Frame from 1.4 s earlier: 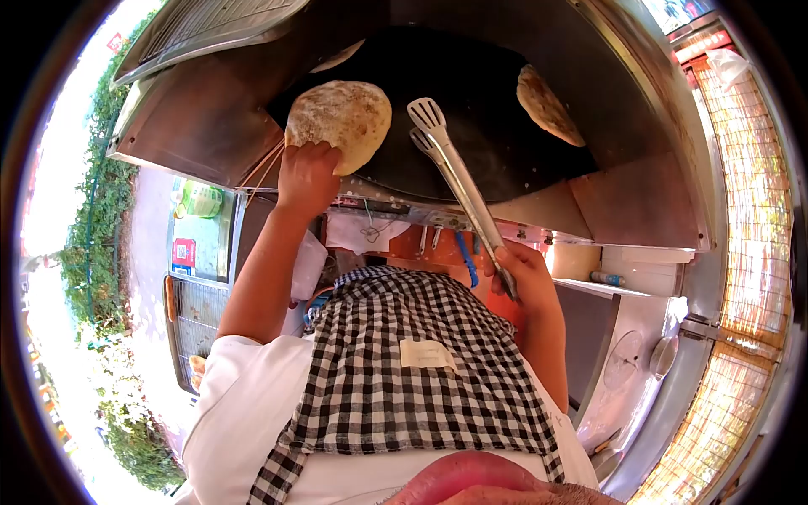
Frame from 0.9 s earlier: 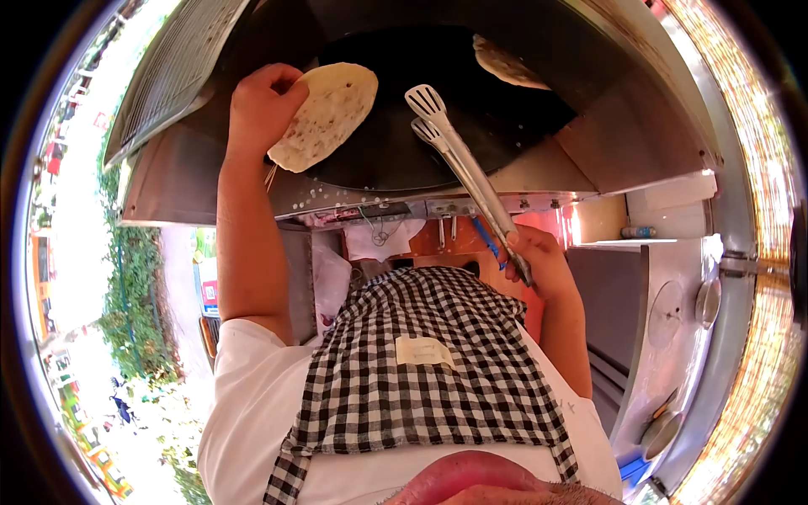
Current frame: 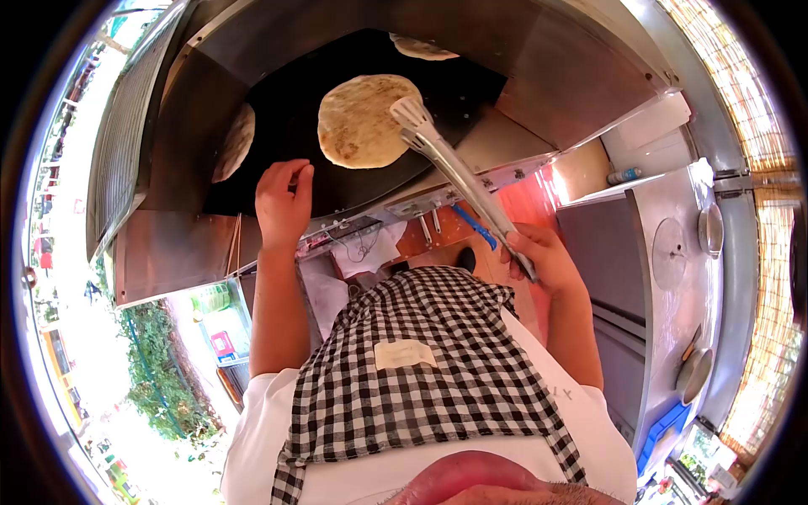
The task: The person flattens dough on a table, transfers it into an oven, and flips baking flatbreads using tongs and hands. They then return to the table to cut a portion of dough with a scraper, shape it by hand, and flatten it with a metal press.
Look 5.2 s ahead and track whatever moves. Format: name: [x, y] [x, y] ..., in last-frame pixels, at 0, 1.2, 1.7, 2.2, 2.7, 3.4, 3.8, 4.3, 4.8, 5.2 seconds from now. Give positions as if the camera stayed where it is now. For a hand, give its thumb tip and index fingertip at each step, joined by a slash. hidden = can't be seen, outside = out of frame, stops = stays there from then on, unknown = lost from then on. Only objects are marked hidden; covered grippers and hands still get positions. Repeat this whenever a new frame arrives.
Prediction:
metal tongs: [462, 181] [508, 180] [491, 184] [455, 180] [406, 173] [455, 162] [476, 149] [430, 165] [364, 174] [360, 162]
round flatbread: [369, 121] [420, 87] [405, 64] stops
left hand: [309, 171]/[305, 169] [409, 116]/[413, 107] [370, 105]/[373, 97] [302, 190]/[301, 185] [274, 220]/[271, 214] [269, 218]/[267, 210] [276, 210]/[274, 203] [262, 220]/[260, 214] [257, 228]/[255, 223] [260, 213]/[252, 205]
right hand: [510, 233]/[505, 250] [539, 244]/[524, 250] [529, 241]/[517, 247] [503, 228]/[498, 241] [464, 211]/[459, 223] [486, 199]/[479, 209] [496, 185]/[488, 194] [473, 204]/[468, 216] [406, 198]/[415, 214] [411, 192]/[417, 203]

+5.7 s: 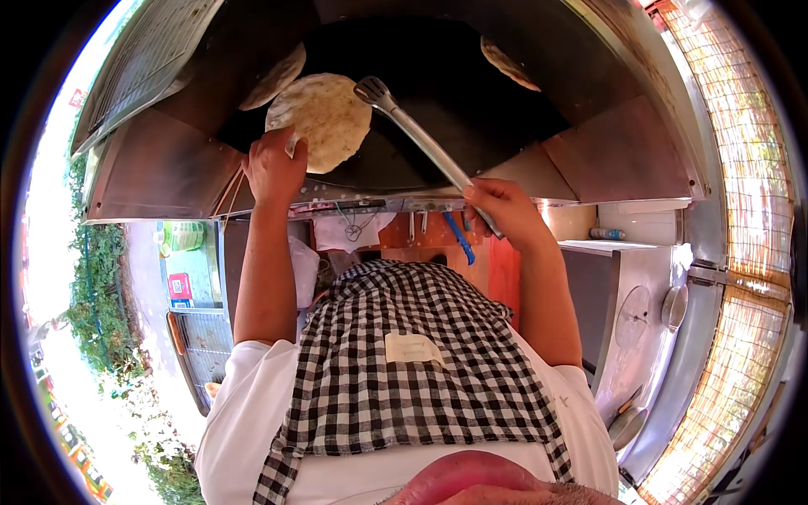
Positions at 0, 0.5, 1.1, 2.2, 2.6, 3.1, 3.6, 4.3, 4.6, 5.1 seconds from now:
metal tongs: [429, 151] [431, 161] [538, 191] [549, 205] [541, 209] [508, 203] [500, 200] [510, 199] [521, 208] [532, 221]
round flatbread: [319, 122] [345, 118] [509, 99] [517, 94] [522, 80] stops
round flatbread: [274, 77] [274, 77] [274, 77] [274, 77] [274, 77] [274, 77] [274, 77] [314, 111] [316, 112] [308, 120]
left hand: [299, 143]/[290, 130] [320, 136]/[312, 124] [381, 126]/[380, 113] [358, 148]/[355, 137] unknown
right hand: [466, 191]/[464, 202] [476, 204]/[470, 212] [548, 233]/[537, 235] [553, 248]/[542, 253] [546, 262]/[535, 264] [526, 265]/[515, 259] [521, 261]/[510, 253] [534, 261]/[522, 248] [543, 269]/[531, 260] [548, 287]/[537, 275]

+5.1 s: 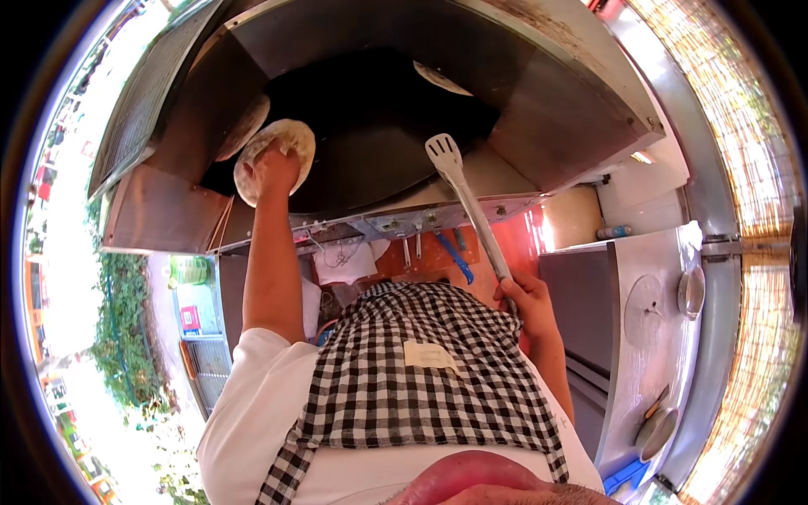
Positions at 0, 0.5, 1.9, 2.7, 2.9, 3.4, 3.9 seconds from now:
metal tongs: [476, 217] [456, 222] [469, 231] [447, 240] [434, 242] [553, 307] [610, 393]
round flatbread: [274, 162] [349, 124] [434, 105] [417, 81] stops
left hand: [291, 149]/[276, 139] [359, 126]/[365, 111] [421, 137]/[421, 137] [317, 169]/[316, 166] [304, 190]/[303, 186] [404, 238]/[408, 234] [492, 297]/[497, 295]
right hand: [503, 282]/[495, 273] [476, 292]/[469, 297] [478, 304]/[469, 312] [458, 309]/[452, 307] [448, 309]/[442, 308] [538, 355]/[527, 345] [577, 412]/[569, 403]

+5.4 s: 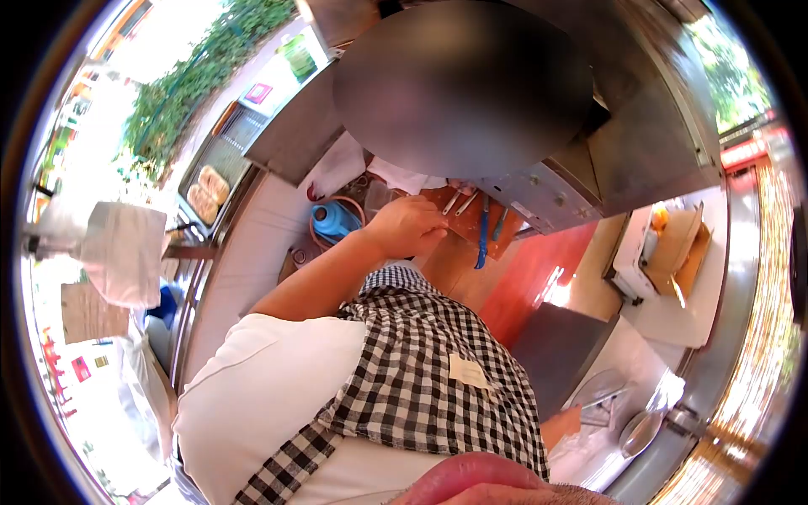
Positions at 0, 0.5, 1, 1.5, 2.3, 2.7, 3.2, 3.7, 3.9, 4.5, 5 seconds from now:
left hand: [442, 234]/[442, 226] [383, 233]/[383, 225] [326, 251]/[326, 248] [320, 267]/[319, 269] [364, 272]/[361, 276] [358, 275]/[357, 275] [363, 281]/[361, 281] [368, 268]/[364, 266] [379, 256]/[376, 257] [384, 254]/[383, 252] [490, 350]/[488, 347]
right hand: [578, 403]/[572, 420] [567, 401]/[569, 415] [546, 394]/[551, 399] [522, 386]/[526, 385] [498, 403]/[497, 402] [491, 394]/[488, 396] [499, 394]/[496, 394] [486, 403]/[483, 403] [475, 405]/[473, 405] [425, 424]/[421, 424] [446, 472]/[445, 469]

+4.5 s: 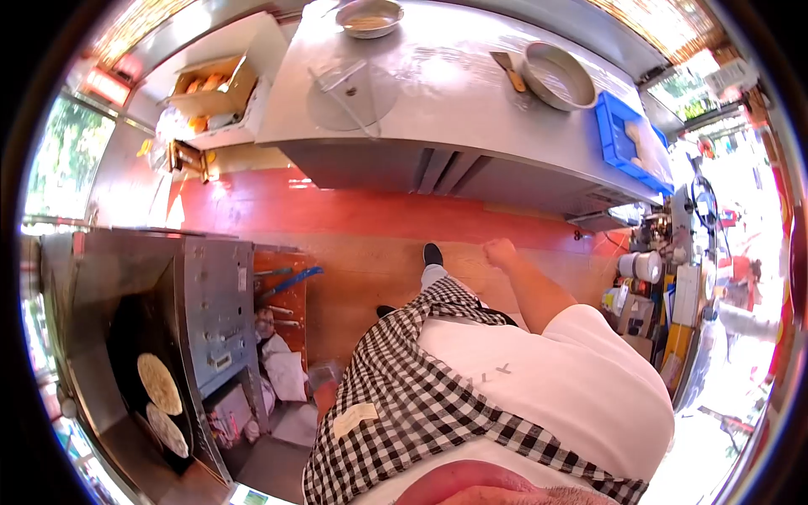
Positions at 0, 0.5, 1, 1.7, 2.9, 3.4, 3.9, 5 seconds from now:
wooden-handled scraper: [509, 71] [509, 71] [509, 71] [512, 67] [526, 69] [565, 94] [591, 110] [605, 131]
left hand: [337, 384]/[336, 385] [351, 258]/[351, 259] [397, 144]/[392, 144] [459, 78]/[455, 77] [504, 72]/[499, 71] [563, 72]/[556, 67] [591, 88]/[589, 92] [623, 102]/[620, 104]
right hand: [480, 253]/[484, 256] [523, 203]/[521, 204] [539, 154]/[536, 158] [527, 81]/[528, 75] [562, 67]/[559, 64] [594, 87]/[590, 88] [649, 119]/[647, 115] [654, 157]/[654, 151]

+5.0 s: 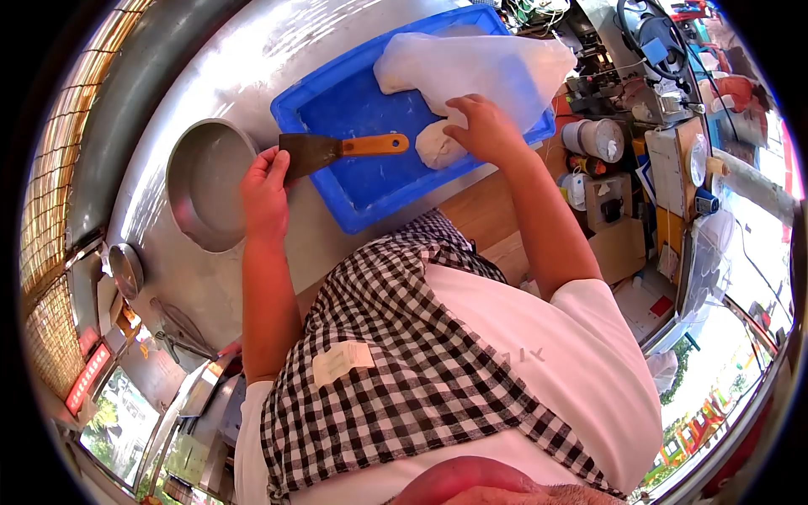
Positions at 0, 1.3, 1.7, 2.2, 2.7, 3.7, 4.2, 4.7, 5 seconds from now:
wooden-handled scraper: [338, 148] [435, 132] [449, 161] [478, 141] [553, 113] [505, 124] [498, 127] stops
lump of white dough: [438, 145] [438, 145] [438, 145] [437, 144] [458, 129] [449, 143] [442, 137] stops
left hand: [279, 152]/[285, 148] [378, 175]/[374, 160] [410, 205]/[403, 185] [429, 191]/[413, 169] [474, 135]/[459, 115] [456, 147]/[462, 139] [477, 174]/[464, 146] [470, 174]/[457, 149] [469, 176]/[451, 157]
right hand: [451, 126]/[452, 102] [461, 139]/[460, 117] [450, 174]/[442, 162] [480, 150]/[471, 139] [577, 105]/[572, 95] [518, 115]/[519, 113] [509, 120]/[515, 114] [500, 124]/[506, 118] [501, 123]/[507, 116]

